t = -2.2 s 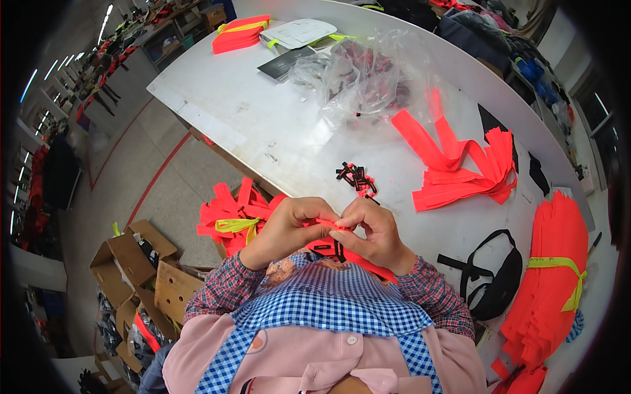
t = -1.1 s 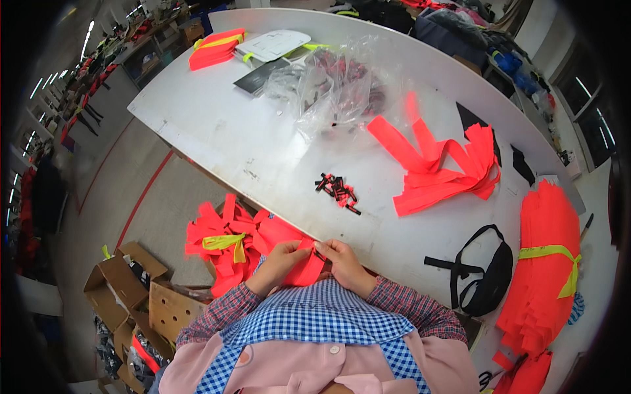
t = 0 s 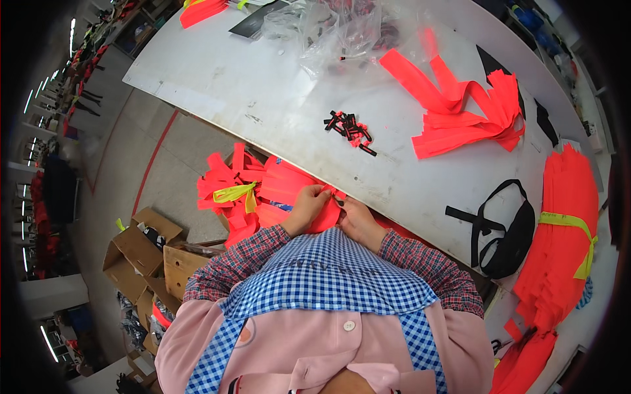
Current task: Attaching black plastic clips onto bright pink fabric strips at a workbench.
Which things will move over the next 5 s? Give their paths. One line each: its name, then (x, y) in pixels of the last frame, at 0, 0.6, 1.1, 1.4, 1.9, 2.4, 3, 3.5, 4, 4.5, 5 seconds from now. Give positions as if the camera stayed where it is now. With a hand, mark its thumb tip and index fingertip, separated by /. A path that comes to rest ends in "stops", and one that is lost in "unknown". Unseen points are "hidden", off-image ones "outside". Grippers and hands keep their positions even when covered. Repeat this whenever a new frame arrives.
bright pink fabric zipper strip: (326, 214) (332, 213) (332, 199) (298, 164) (229, 172) (294, 208) (330, 166) (325, 173) (331, 202) (310, 181) (307, 168)
black plastic pull clip: (339, 203) (343, 205) (343, 187) (331, 197) (301, 218) hidden hidden hidden hidden (313, 207) (316, 205)
black plastic pull clip: hidden hidden hidden hidden hidden hidden hidden hidden hidden (363, 131) (376, 123)
left hand: (329, 191)/(332, 194) (333, 191)/(335, 193) (338, 164)/(341, 162) (269, 102)/(279, 99) (248, 166)/(216, 148) (283, 214)/(281, 190) (330, 184)/(331, 163) (323, 162)/(326, 144) (335, 186)/(339, 170) (309, 178)/(312, 163) (308, 165)/(309, 154)
right hand: (338, 197)/(332, 190) (341, 198)/(335, 189) (346, 164)/(341, 167) (299, 212)/(293, 202) (266, 212)/(266, 193) (322, 228)/(322, 208) (343, 152)/(344, 145) (344, 153)/(336, 149) (341, 161)/(330, 168) (366, 126)/(371, 127) (387, 113)/(382, 112)

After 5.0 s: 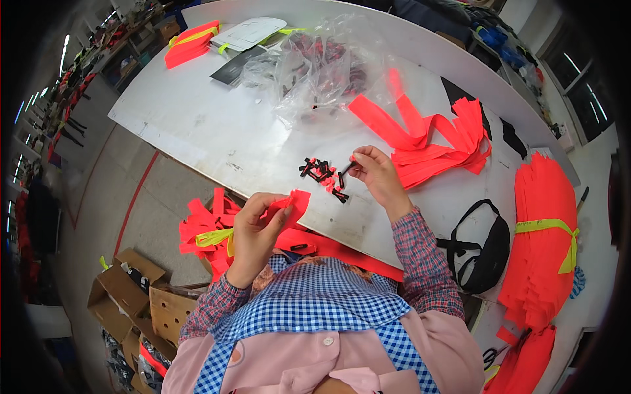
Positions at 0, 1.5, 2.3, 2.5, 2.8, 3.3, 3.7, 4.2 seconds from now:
bright pink fabric zipper strip: (288, 214) (304, 237) (298, 227) (303, 237) (303, 244) (304, 245) (305, 244) (308, 235)
black plastic pull clip: (348, 167) (297, 229) (312, 230) hidden hidden hidden hidden (322, 245)
left hand: (289, 211)/(289, 200) (298, 213)/(307, 188) (308, 226)/(310, 198) (302, 231)/(308, 218) (304, 237)/(310, 229) (306, 239)/(312, 232) (308, 235)/(312, 232) (310, 236)/(313, 229)
right hand: (358, 157)/(353, 157) (327, 220)/(322, 217) (320, 215)/(314, 207) (309, 236)/(312, 221) (309, 243)/(313, 230) (309, 245)/(314, 231) (311, 243)/(317, 231) (314, 232)/(317, 226)

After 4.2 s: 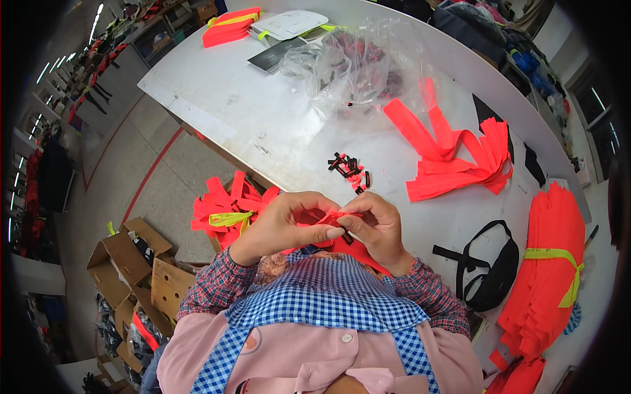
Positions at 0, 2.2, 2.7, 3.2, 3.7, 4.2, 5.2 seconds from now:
bright pink fabric zipper strip: (426, 146) (426, 146) (426, 141) (426, 131) (443, 138) (450, 26) (322, 213)
left hand: (336, 226)/(340, 220) (330, 232)/(331, 222) (323, 236)/(331, 218) (362, 209)/(363, 174) (414, 113)/(419, 105) outside (325, 216)/(326, 207)
right hand: (340, 222)/(343, 217) outside (421, 136)/(428, 132) (423, 139)/(427, 136) (437, 289)/(443, 263) outside/(409, 391) (356, 193)/(356, 182)

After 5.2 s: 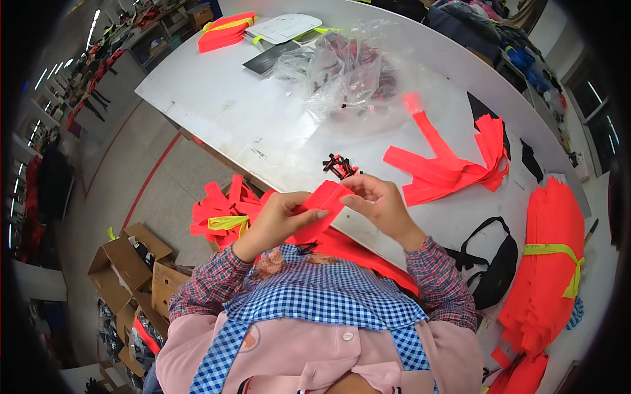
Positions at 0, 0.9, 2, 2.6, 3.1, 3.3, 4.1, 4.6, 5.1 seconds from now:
bright pink fabric zipper strip: (317, 212) (325, 235) (330, 226) (331, 227) (330, 229) (333, 222) (326, 232) (324, 234) (320, 235)
black plastic pull clip: hidden hidden (357, 209) (359, 210) (356, 213) (355, 214) (326, 233) (337, 226) (323, 243)
left hand: (320, 214)/(321, 206) (318, 232)/(330, 216) unknown
right hand: (350, 192)/(351, 182) (336, 208)/(327, 215) (347, 211)/(349, 200) (348, 210)/(352, 199) (345, 218)/(344, 204) (354, 207)/(353, 195) (343, 218)/(341, 218) (337, 212)/(333, 210) (326, 232)/(332, 220)

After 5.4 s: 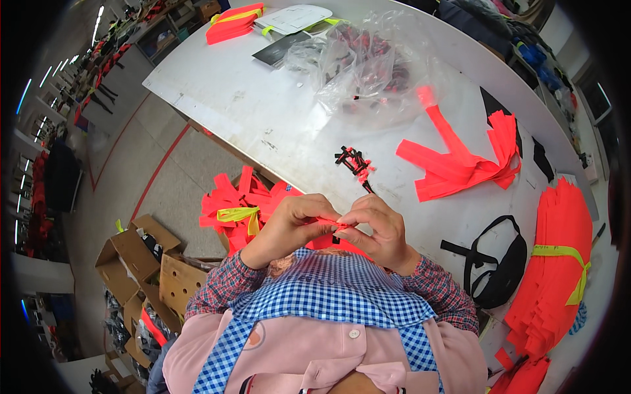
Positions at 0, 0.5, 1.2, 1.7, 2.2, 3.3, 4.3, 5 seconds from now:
bright pink fabric zipper strip: (329, 234) (332, 237) (329, 231) (330, 225) (336, 210) (223, 214) (337, 230) (329, 215)
black plastic pull clip: (336, 238) (336, 242) (337, 236) (342, 223) (345, 225) (202, 217) hidden hidden
left hand: (336, 229)/(342, 223) (336, 230)/(343, 225) (336, 221)/(344, 214) (340, 209)/(345, 205) (345, 213)/(349, 209) (104, 184)/(89, 165) (332, 221)/(340, 207) (323, 214)/(331, 199)
right hand: (338, 235)/(343, 221) (336, 237)/(343, 226) (338, 220)/(343, 212) (344, 205)/(343, 199) (377, 176)/(372, 179) (304, 197)/(302, 181) (342, 200)/(340, 208) (382, 162)/(383, 161)

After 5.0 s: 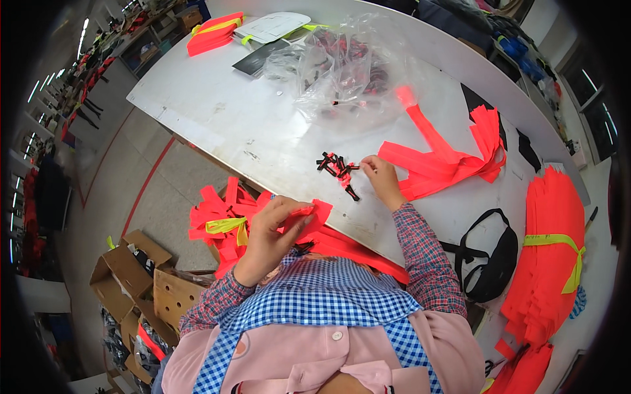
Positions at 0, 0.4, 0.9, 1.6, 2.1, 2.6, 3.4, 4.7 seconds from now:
bright pink fabric zipper strip: (311, 222) (323, 215) (323, 222) (322, 237) (318, 239) (316, 236) (317, 239) (313, 236)
black plastic pull clip: (354, 166) (366, 215) (337, 218) (317, 225) (330, 234) (329, 238) (328, 249) (335, 251)
left hand: (304, 221)/(311, 206) (318, 212)/(326, 196) (324, 216)/(332, 200) (323, 216)/(334, 193) (327, 225)/(338, 201) (315, 224)/(326, 209) (318, 230)/(328, 222) (337, 236)/(338, 232)
right hand: (363, 165)/(364, 164) (369, 193)/(362, 182) (346, 209)/(337, 193) (342, 211)/(339, 212) (344, 213)/(343, 215) (324, 226)/(326, 214) (322, 234)/(327, 224) (347, 196)/(343, 202)

